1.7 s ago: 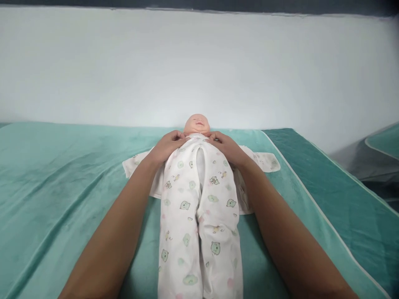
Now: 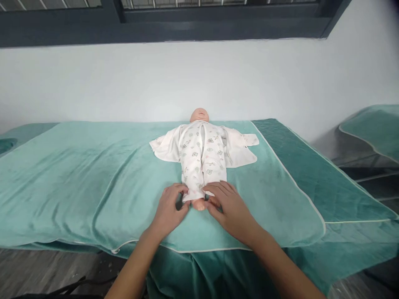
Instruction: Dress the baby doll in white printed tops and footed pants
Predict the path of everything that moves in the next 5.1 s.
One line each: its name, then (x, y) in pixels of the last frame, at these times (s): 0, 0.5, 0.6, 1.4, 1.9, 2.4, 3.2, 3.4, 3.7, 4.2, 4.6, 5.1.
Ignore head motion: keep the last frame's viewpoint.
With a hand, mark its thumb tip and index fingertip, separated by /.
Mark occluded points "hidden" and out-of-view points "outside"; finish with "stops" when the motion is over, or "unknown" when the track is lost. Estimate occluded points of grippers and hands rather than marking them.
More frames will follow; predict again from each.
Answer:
white printed baby pants: (203, 159) (204, 158) (204, 161) (206, 156) (209, 163) (205, 163) (207, 163) (209, 164) (206, 166) stops
white printed baby top: (231, 143) (231, 143) (231, 143) (231, 143) (231, 143) (231, 143) (231, 143) (231, 143) (232, 146) (221, 139) (216, 140) (201, 143)
left hand: (187, 200)/(189, 194) (189, 201)/(188, 204) (182, 203)/(180, 207) (212, 193)/(213, 194) (198, 193)/(200, 197) (191, 163)/(195, 157) (186, 162)/(187, 167) (180, 164)/(184, 168) (170, 159)/(174, 158) (166, 155)/(163, 151) (163, 154)/(158, 152) (170, 147)/(168, 155)
right hand: (205, 203)/(200, 194) (209, 200)/(204, 202) (207, 207)/(202, 208) (225, 193)/(223, 197) (233, 198)/(234, 203) (216, 166)/(214, 165) (218, 167)/(213, 167) (228, 171)/(223, 175) (248, 150)/(248, 148) (229, 131)/(230, 134) (221, 159)/(221, 154) (221, 128)/(219, 132)

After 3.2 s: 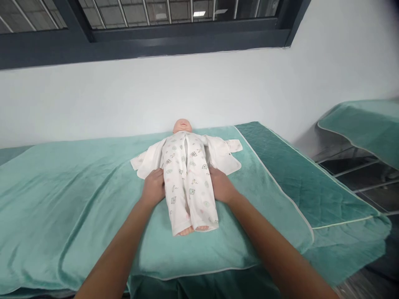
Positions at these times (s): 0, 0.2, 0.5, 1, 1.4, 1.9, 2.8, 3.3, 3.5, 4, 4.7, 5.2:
white printed baby top: (216, 151) (216, 151) (216, 155) (202, 149) (196, 151) (183, 155) (184, 153) (184, 157) stops
left hand: (169, 179)/(170, 184) (161, 183)/(166, 187) (151, 177)/(156, 176) (148, 173)/(145, 169) (145, 172)/(141, 170) (150, 165)/(150, 173) (173, 138)/(177, 137) (176, 131)/(181, 131) (176, 133)/(180, 135) (179, 133)/(180, 134) stops
right hand: (201, 182)/(197, 181) (212, 185)/(207, 190) (232, 159)/(232, 157) (207, 144)/(209, 146) (202, 175)/(202, 169) (200, 141)/(199, 145) (191, 141)/(188, 136) (188, 140)/(188, 139) (184, 136)/(186, 141) (186, 135)/(189, 140) (183, 129)/(181, 132) (181, 134)/(181, 136)

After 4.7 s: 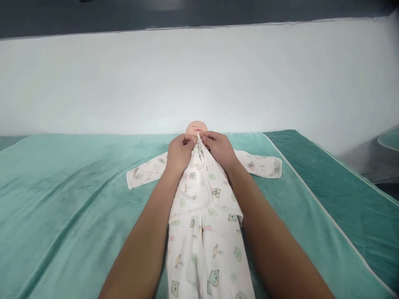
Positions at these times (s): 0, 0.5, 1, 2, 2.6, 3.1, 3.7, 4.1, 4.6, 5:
left hand: (195, 140)/(196, 143) (196, 140)/(195, 141) (193, 146)/(198, 142) (191, 148)/(198, 147) (191, 147)/(198, 143) (191, 147)/(198, 143) (192, 147)/(199, 144) (192, 148)/(197, 147) (192, 149)/(195, 150) (196, 154)/(198, 154)
right hand: (203, 138)/(198, 141) (198, 145)/(197, 146) (202, 146)/(200, 146) (209, 152)/(200, 149) (204, 150)/(196, 148) (204, 150)/(196, 148) (204, 150)/(199, 144) (204, 150)/(198, 146) (204, 155)/(206, 154) (204, 156)/(206, 161)

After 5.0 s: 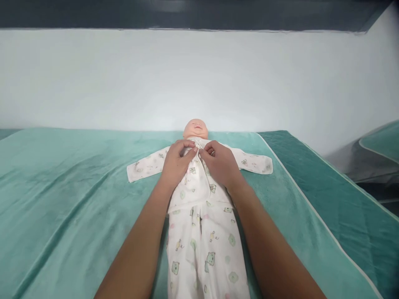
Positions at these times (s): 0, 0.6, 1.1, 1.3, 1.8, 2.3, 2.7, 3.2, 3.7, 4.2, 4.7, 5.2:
left hand: (196, 149)/(197, 149) (196, 149)/(198, 149) (198, 149)/(198, 150) (198, 149)/(197, 151) (198, 149)/(198, 150) (199, 149)/(197, 154) (201, 147)/(199, 156) (197, 155)/(195, 160) (197, 148)/(196, 151) (193, 151)/(196, 148) (199, 158)/(198, 163) (205, 167)/(201, 171)
right hand: (202, 151)/(205, 155) (204, 146)/(204, 150) (204, 148)/(203, 150) (204, 148)/(203, 150) (205, 149)/(203, 149) (202, 151)/(201, 151) (201, 155)/(200, 152) (201, 158)/(199, 153) (205, 155)/(205, 152) (199, 168)/(214, 171) (213, 175)/(219, 177) (208, 166)/(217, 172)

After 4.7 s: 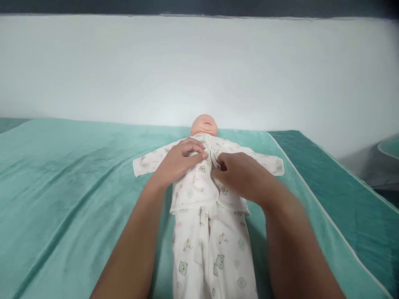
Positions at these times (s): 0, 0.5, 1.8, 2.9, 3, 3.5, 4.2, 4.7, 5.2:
left hand: (208, 155)/(207, 160) (215, 164)/(210, 168) (214, 165)/(212, 170) (211, 166)/(214, 176) (208, 168)/(214, 175) (209, 168)/(210, 174) (202, 153)/(211, 143) (200, 147)/(208, 134) (199, 148)/(206, 135)
right hand: (222, 173)/(229, 175) (217, 164)/(227, 170) (215, 152)/(218, 162) (215, 152)/(219, 163) (215, 152)/(219, 163) (215, 152)/(218, 163) (227, 141)/(224, 145) (211, 145)/(201, 141) (212, 143)/(204, 138)

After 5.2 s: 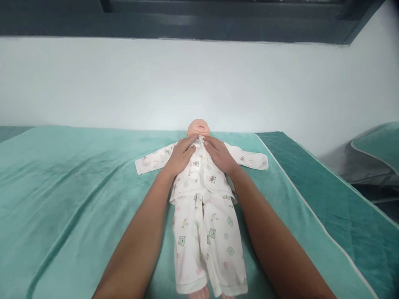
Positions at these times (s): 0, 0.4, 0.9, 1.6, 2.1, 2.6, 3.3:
white printed baby pants: (206, 235) (206, 235) (206, 235) (206, 235) (206, 235) (206, 235) (205, 226)
left hand: (194, 147)/(199, 136) (195, 145)/(200, 136) (182, 148)/(186, 143) (141, 170)/(142, 156) (137, 170)/(130, 155) (132, 170)/(130, 157) (132, 174)/(127, 160)
right hand: (205, 142)/(198, 139) (203, 141)/(197, 139) (214, 146)/(207, 140) (262, 164)/(264, 159) (267, 159)/(267, 151) (233, 193)/(232, 198) (215, 289)/(197, 279)

